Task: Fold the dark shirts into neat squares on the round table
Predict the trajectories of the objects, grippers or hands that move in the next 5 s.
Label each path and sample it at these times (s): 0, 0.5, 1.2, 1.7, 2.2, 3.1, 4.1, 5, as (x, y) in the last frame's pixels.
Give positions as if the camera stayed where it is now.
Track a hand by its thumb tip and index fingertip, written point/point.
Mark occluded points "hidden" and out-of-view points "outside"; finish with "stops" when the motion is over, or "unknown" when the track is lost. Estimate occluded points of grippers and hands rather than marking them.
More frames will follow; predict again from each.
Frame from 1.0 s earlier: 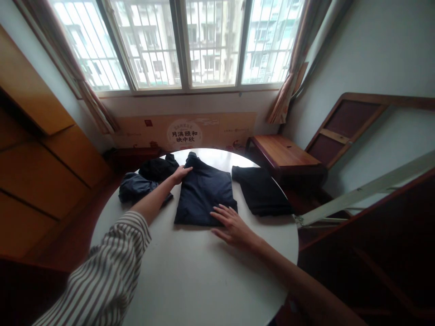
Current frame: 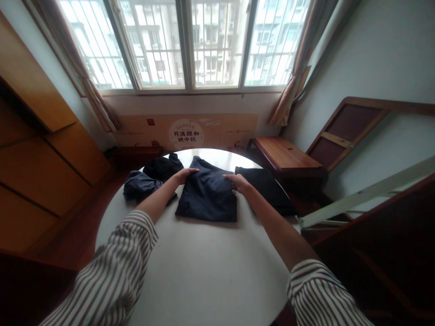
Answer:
navy blue folded shirt: (208, 193) (208, 191) (207, 203) (209, 206) (212, 196) (210, 196) (206, 212) (206, 212)
left hand: (201, 171)/(199, 172) (198, 167)/(196, 162) (185, 197)/(187, 196) (183, 201)/(188, 198) (193, 161)/(190, 164) unknown

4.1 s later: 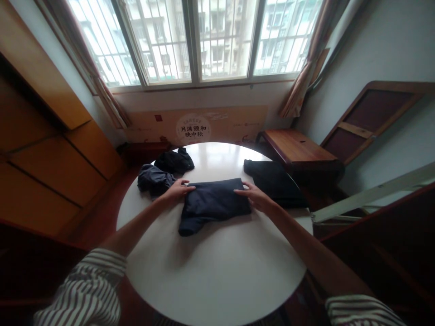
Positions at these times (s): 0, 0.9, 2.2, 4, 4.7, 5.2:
navy blue folded shirt: (215, 203) (215, 203) (219, 215) (276, 182) stops
left hand: (196, 186)/(192, 180) (203, 192)/(201, 184) (208, 209)/(213, 199) (270, 152)/(269, 150) (286, 212)/(285, 190) (297, 230)/(286, 197)
right hand: (233, 188)/(235, 182) (223, 192)/(226, 179) (227, 238)/(218, 210) (280, 173)/(278, 165) (271, 168)/(270, 158) (247, 163)/(247, 160)

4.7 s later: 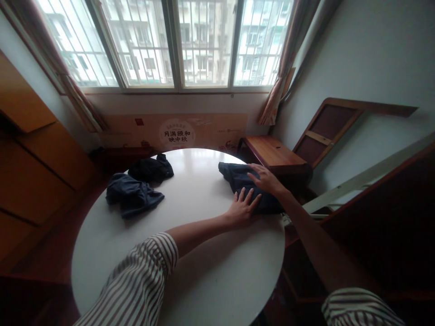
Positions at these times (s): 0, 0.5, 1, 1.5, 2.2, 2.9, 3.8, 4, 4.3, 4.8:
grey polo shirt with black collar: (133, 195) (133, 195) (133, 195) (133, 195) (135, 193) (168, 210) (175, 204) (172, 211) (174, 216) (173, 209)
left hand: (262, 216)/(260, 195) (272, 234)/(262, 201) (191, 203)/(194, 201) (174, 207)/(172, 214) (143, 189)/(128, 184) unknown
right hand: (248, 174)/(247, 164) (227, 169)/(227, 165) (207, 188)/(202, 191) (205, 203)/(206, 207) (205, 204)/(206, 207) (201, 193)/(198, 187) unknown

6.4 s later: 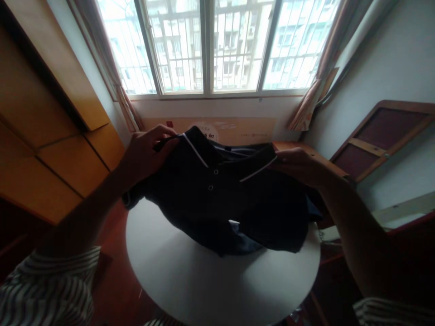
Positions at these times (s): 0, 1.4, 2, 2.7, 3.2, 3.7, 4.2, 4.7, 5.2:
grey polo shirt with black collar: (221, 201) (212, 208) (211, 201) (210, 201) (205, 202) (216, 216) (218, 224) (216, 213) (213, 203)
left hand: (180, 140)/(178, 136) (193, 235)/(199, 219) (179, 223)/(185, 222) (167, 204)/(173, 202) (148, 201)/(151, 201) unknown
right hand: (264, 164)/(260, 163) (227, 268)/(221, 231) (233, 238)/(230, 245) (245, 218)/(235, 214) (242, 235)/(245, 240) (293, 261)/(285, 246) (231, 168)/(233, 168) (229, 160)/(229, 158) (252, 242)/(248, 224)

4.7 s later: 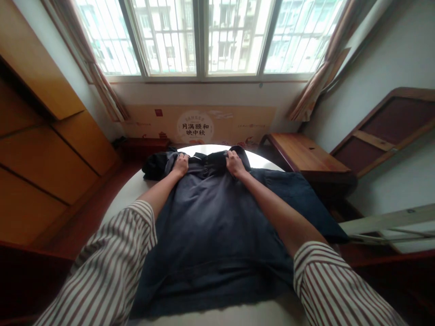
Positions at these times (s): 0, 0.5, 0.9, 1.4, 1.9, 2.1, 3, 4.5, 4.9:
grey polo shirt with black collar: (212, 222) (208, 221) (207, 223) (207, 230) (206, 250) (205, 251) (203, 231) (214, 230) (213, 230)
left hand: (188, 160)/(190, 158) (187, 280)/(192, 257) (158, 283)/(170, 276) (123, 291)/(146, 281) (124, 310)/(133, 293) (149, 241)/(152, 240) (155, 158)/(151, 158) (214, 178)/(209, 170) (214, 178)/(209, 170)
right hand: (228, 159)/(228, 156) (261, 279)/(254, 251) (289, 280)/(275, 270) (289, 284)/(279, 280) (272, 318)/(284, 322) (242, 276)/(250, 280) outside (253, 161)/(259, 159) (230, 164)/(233, 163)

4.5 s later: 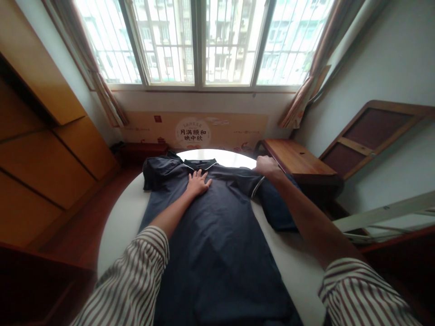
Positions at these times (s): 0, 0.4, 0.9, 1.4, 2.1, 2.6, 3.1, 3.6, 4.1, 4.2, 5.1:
grey polo shirt with black collar: (212, 228) (211, 228) (210, 227) (212, 232) (214, 233) (210, 229) (208, 221) (203, 221) (206, 234) (205, 234) (203, 230)
left hand: (212, 179)/(207, 172) (211, 180)/(207, 172) (212, 179)/(208, 172) (211, 179)/(207, 172) (210, 178)/(207, 174) (187, 168)/(187, 164) (195, 166)/(200, 156) (155, 297)/(169, 276) (127, 321)/(143, 313) (131, 320)/(142, 313) (147, 165)/(143, 157)
right hand: (247, 163)/(252, 161) (226, 167)/(229, 166) (226, 160)/(230, 155) (251, 173)/(256, 170) (242, 166)/(241, 162) (236, 170)/(238, 169) (238, 167)/(237, 163) (277, 292)/(264, 275) (296, 323)/(281, 321) outside (155, 280)/(158, 273)

